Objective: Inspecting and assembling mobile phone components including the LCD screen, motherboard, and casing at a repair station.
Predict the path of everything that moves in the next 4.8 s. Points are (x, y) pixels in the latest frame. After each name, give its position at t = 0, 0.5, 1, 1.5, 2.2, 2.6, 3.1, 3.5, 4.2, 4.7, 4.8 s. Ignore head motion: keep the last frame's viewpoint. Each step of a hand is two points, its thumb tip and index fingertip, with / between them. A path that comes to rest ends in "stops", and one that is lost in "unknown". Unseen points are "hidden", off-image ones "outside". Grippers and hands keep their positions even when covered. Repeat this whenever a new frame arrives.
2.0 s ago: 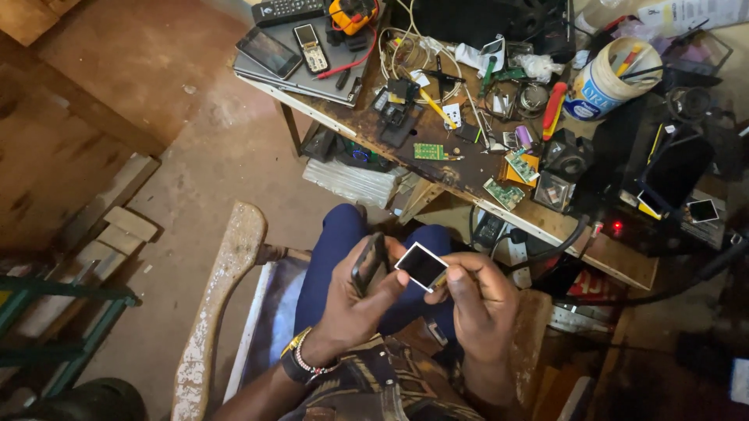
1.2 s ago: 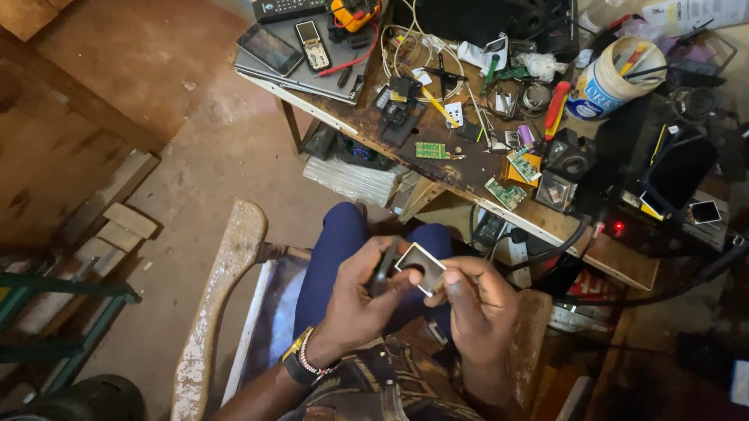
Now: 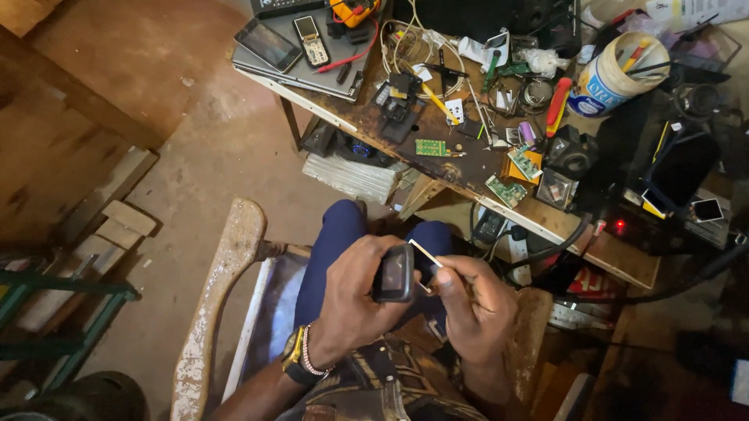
small white-framed LCD screen: (426, 260) (424, 268) (424, 270) (423, 269) (411, 259) (412, 259) (413, 255) (411, 254) (418, 267) stops
black phone front casing: (394, 272) (370, 259) (365, 250) (360, 258) (348, 247) (349, 247) (354, 249) (351, 252) (369, 267) (366, 271) (368, 273)
left hand: (416, 274)/(404, 253) (400, 264)/(404, 250) (401, 261)/(407, 248) (396, 262)/(399, 246) (387, 252)/(388, 238) (389, 251)/(388, 239) (390, 251)/(388, 235) (385, 251)/(385, 235) (418, 290)/(407, 244) (412, 289)/(402, 243) (412, 289)/(405, 247)
right hand: (445, 275)/(441, 261) (455, 268)/(442, 262) (453, 273)/(434, 272) (467, 273)/(431, 276) (457, 278)/(436, 276) (455, 277)/(437, 271) (451, 277)/(440, 269) (443, 276)/(441, 258) (438, 268)/(435, 265) (444, 271)/(456, 246) (441, 272)/(453, 245)

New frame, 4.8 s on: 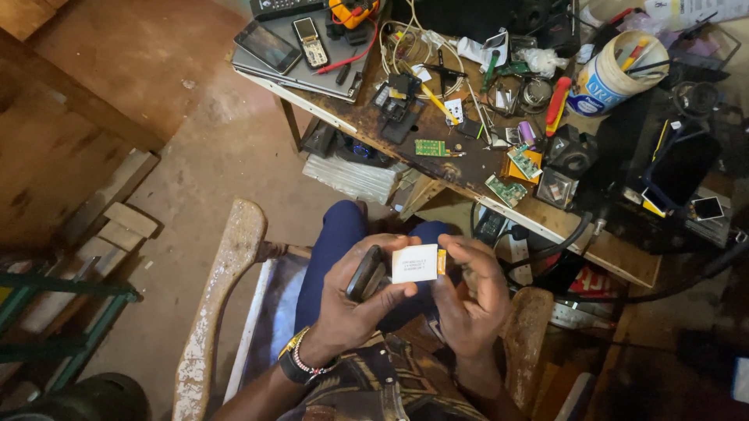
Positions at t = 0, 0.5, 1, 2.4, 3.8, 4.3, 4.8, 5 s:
small white-framed LCD screen: (414, 263) (415, 267) (414, 267) (419, 264) (424, 276) (430, 269) (467, 198) (471, 160)
black phone front casing: (367, 272) (367, 282) (366, 282) (365, 262) (377, 262) (388, 261) (374, 236) (389, 212)
left hand: (411, 289)/(404, 246) (413, 292)/(405, 253) (414, 292)/(407, 253) (403, 271)/(401, 247) (408, 276)/(414, 253) (411, 273)/(417, 250) (403, 246)/(406, 232) (408, 228)/(410, 217)
right hand: (441, 272)/(452, 245) (439, 272)/(446, 246) (432, 272)/(442, 243) (438, 284)/(416, 273) (446, 264)/(429, 271) (431, 272)/(412, 275) (468, 194)/(468, 213) (473, 156)/(474, 176)

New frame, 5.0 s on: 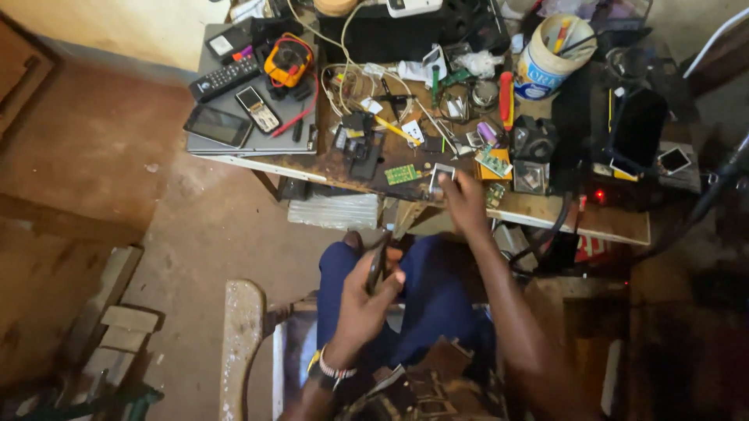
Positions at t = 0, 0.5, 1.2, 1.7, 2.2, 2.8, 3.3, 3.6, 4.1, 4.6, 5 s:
small white-framed LCD screen: (442, 179) (430, 167) (429, 158) stops
black phone front casing: (378, 262) (379, 195) (358, 189) stops
left hand: (400, 273)/(400, 260) (393, 198)/(393, 185) (373, 191)/(373, 179) stops
right hand: (442, 176)/(449, 193) (435, 166)/(433, 159) (429, 156)/(434, 171) stops

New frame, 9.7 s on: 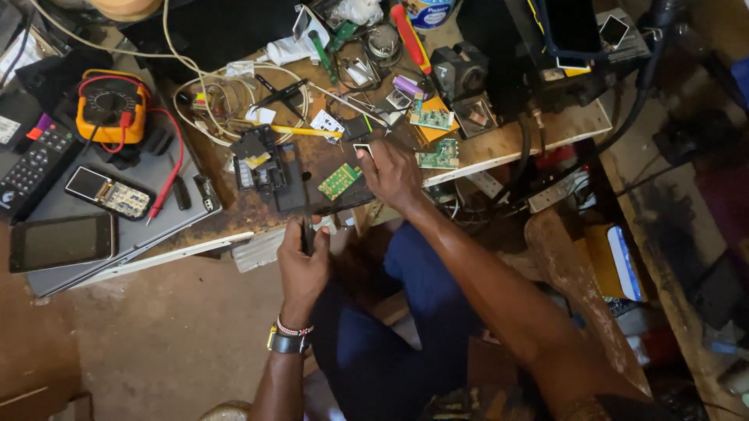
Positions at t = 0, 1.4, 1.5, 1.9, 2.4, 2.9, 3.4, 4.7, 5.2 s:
small white-framed LCD screen: (364, 154) (361, 169) (349, 213) (353, 236) (351, 236) stops
black phone front casing: (308, 234) (304, 232) (310, 230) (326, 232) stops
left hand: (323, 228)/(321, 221) (319, 227)/(317, 217) (331, 229)/(327, 218) (344, 232)/(346, 228) (341, 233)/(343, 231) (342, 233)/(343, 232) (339, 235)/(340, 237) (338, 230)/(339, 228) (338, 230)/(338, 228)
right hand: (363, 153)/(372, 159) (361, 165)/(371, 178) (348, 207)/(362, 219) (404, 207)/(400, 197) (509, 99)/(598, 84) (521, 95)/(602, 80) (520, 100)/(601, 82) (537, 98)/(610, 76) (432, 163)/(431, 161)

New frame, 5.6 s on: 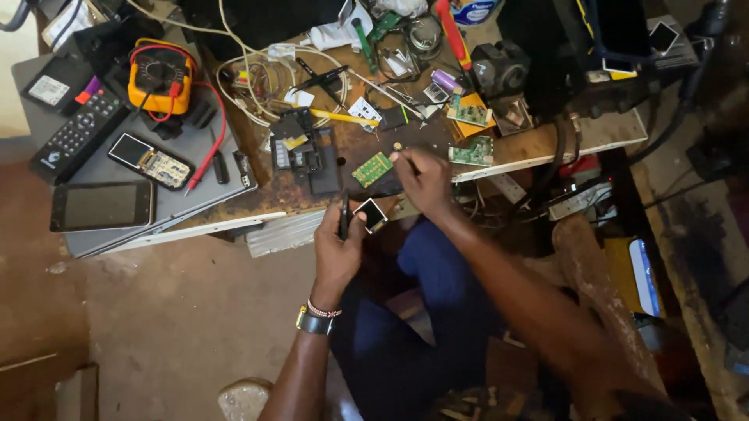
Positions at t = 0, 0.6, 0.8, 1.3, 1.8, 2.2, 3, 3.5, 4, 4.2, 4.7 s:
small white-framed LCD screen: (371, 215) (371, 207) (376, 209) (390, 148) (395, 137) (397, 138) stops
black phone front casing: (344, 215) (343, 214) (348, 215) (334, 209) (333, 208) (330, 205) (318, 204) (329, 208) (330, 210) (329, 211) (341, 214)
left hand: (361, 213)/(362, 208) (360, 212)/(359, 208) (366, 212)/(363, 207) (348, 210)/(352, 197) (349, 204)/(348, 193) (342, 200)/(346, 194) (330, 202)/(331, 193) (340, 205)/(341, 195) (341, 207)/(346, 205) (341, 207)/(344, 202) (357, 213)/(358, 205)
right hand: (395, 156)/(396, 162) (386, 206)/(387, 199) (388, 209)/(389, 204) (406, 150)/(402, 152) (410, 129)/(409, 143) (412, 134)/(416, 146) (414, 134)/(412, 144) (412, 136)/(412, 145) (416, 133)/(414, 143) (417, 139)/(419, 153) (415, 137)/(416, 146)

